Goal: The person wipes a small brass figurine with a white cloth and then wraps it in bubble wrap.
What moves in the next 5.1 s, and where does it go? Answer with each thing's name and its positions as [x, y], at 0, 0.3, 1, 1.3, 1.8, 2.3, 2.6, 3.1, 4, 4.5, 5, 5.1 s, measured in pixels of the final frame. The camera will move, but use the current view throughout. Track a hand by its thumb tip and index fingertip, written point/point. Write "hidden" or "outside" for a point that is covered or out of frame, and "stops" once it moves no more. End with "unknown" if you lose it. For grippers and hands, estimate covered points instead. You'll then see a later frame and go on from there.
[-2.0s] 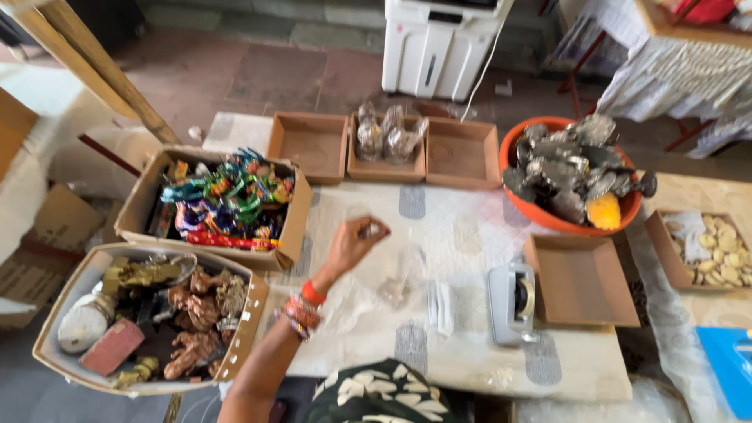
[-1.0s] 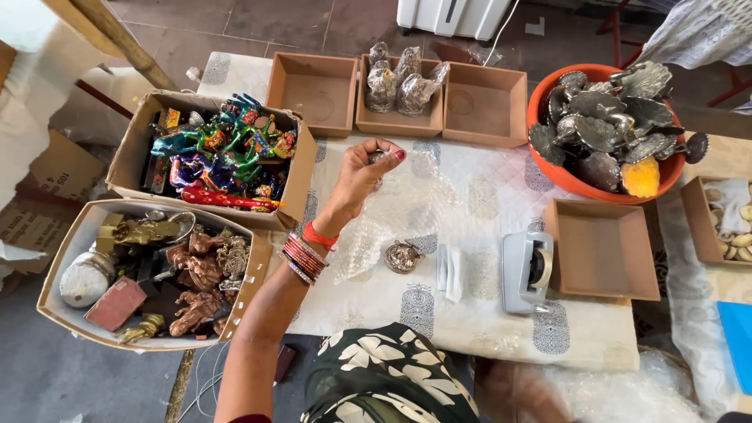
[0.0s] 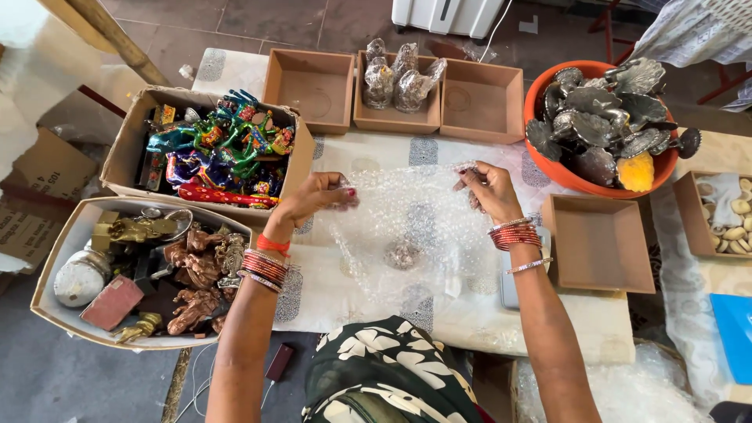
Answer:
clear bubble wrap sheet: [405, 229] [398, 225] [395, 249] [395, 258] [397, 259] [380, 240] [382, 237] [388, 232] [387, 244] [397, 264] [402, 233] [396, 221]
small brass figurine: [403, 254] [403, 254] [403, 254] [403, 254] [403, 254] [397, 249] [399, 250] [395, 253] [393, 263] [408, 268] [441, 247] [435, 235]
left hand: [354, 195]/[350, 198] [346, 202]/[349, 202] [344, 241]/[338, 243] [343, 234]/[337, 232] [348, 225]/[338, 212] [390, 263]/[391, 252] [395, 271]/[389, 254] [405, 274]/[382, 242] [385, 284]/[380, 248] [376, 261]/[380, 249] [388, 269]/[394, 259] [407, 278]/[414, 257]
right hand: [463, 174]/[457, 175] [466, 170]/[467, 150] [453, 216]/[454, 205] [456, 238]/[457, 229] [458, 250]/[469, 240] [398, 256]/[411, 228] [402, 255]/[410, 231] [399, 258]/[409, 244] [415, 258]/[395, 252] [420, 259]/[416, 242] [447, 224]/[447, 204] [448, 213]/[450, 194]

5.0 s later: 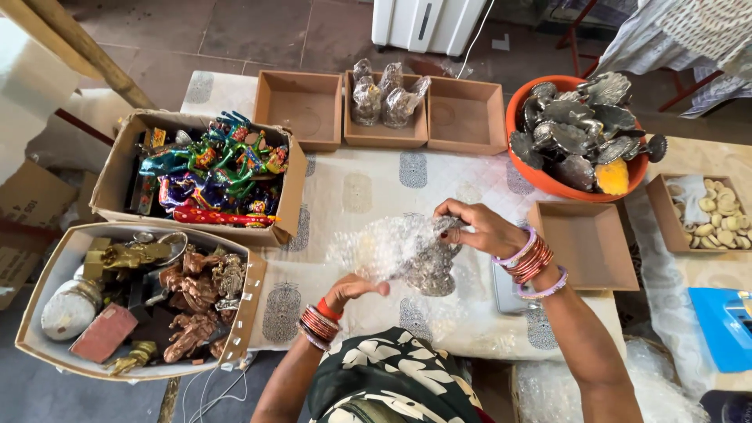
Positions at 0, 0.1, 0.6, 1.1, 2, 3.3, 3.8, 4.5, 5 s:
clear bubble wrap sheet: [394, 249] [387, 238] [376, 222] [356, 205] [377, 255] [376, 267] [377, 273] [383, 271] [386, 268]
small brass figurine: [431, 261] [425, 250] [417, 232] [386, 205] [387, 254] [385, 264] [387, 268] [388, 268] [383, 264]
left hand: [381, 286]/[386, 275] [401, 294]/[406, 272] [409, 258]/[407, 242] [385, 238]/[384, 221] [383, 269]/[390, 270] [373, 295]/[362, 267] [362, 288]/[357, 275] [361, 257]/[367, 253] [385, 290]/[387, 286]
right hand: [438, 239]/[437, 219] [439, 228]/[439, 209] [413, 210]/[422, 190] [420, 275]/[430, 200] [399, 275]/[395, 269] [400, 290]/[389, 291] [394, 303]/[386, 290] [391, 300]/[383, 285] [392, 309]/[389, 298]

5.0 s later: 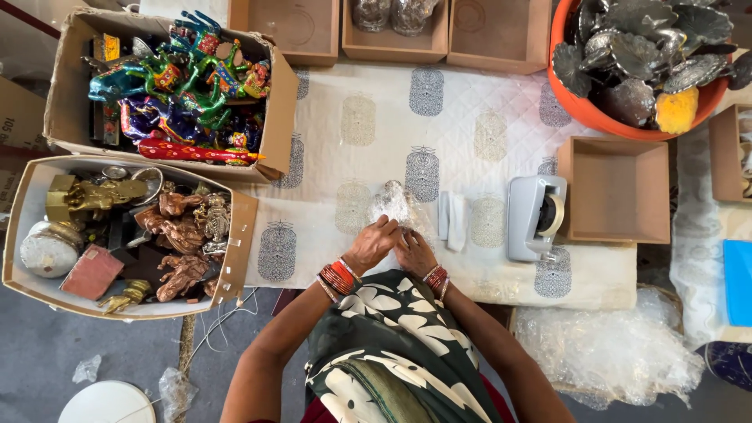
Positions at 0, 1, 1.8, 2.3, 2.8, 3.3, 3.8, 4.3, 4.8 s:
left hand: [393, 237]/[395, 233] [392, 228]/[399, 221] [387, 231]/[375, 200] [389, 230]/[390, 220] [387, 225]/[386, 217] [389, 229]/[387, 202] [382, 225]/[400, 211] stops
right hand: [400, 250]/[398, 239] [399, 258]/[400, 246] [403, 229]/[402, 228] [400, 224]/[401, 225] [399, 226]/[393, 218] [398, 225]/[399, 225] [426, 233]/[436, 220] [427, 236]/[430, 232] [399, 247]/[395, 228]

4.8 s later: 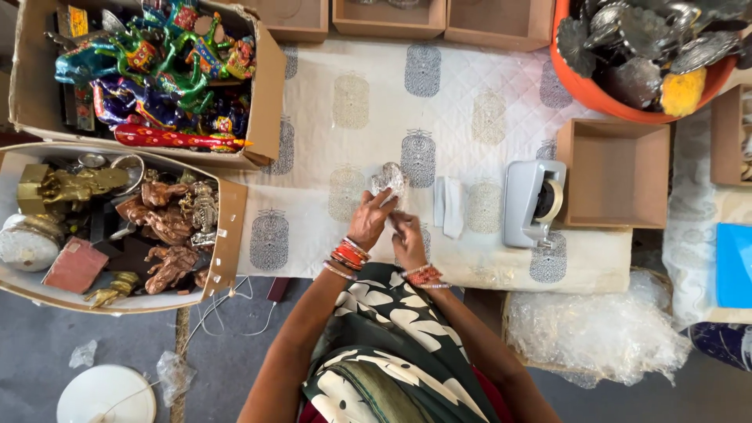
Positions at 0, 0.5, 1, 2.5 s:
right hand: [396, 233]/[392, 213] [405, 231]/[398, 215] [398, 214]/[412, 191] [408, 206]/[419, 189]

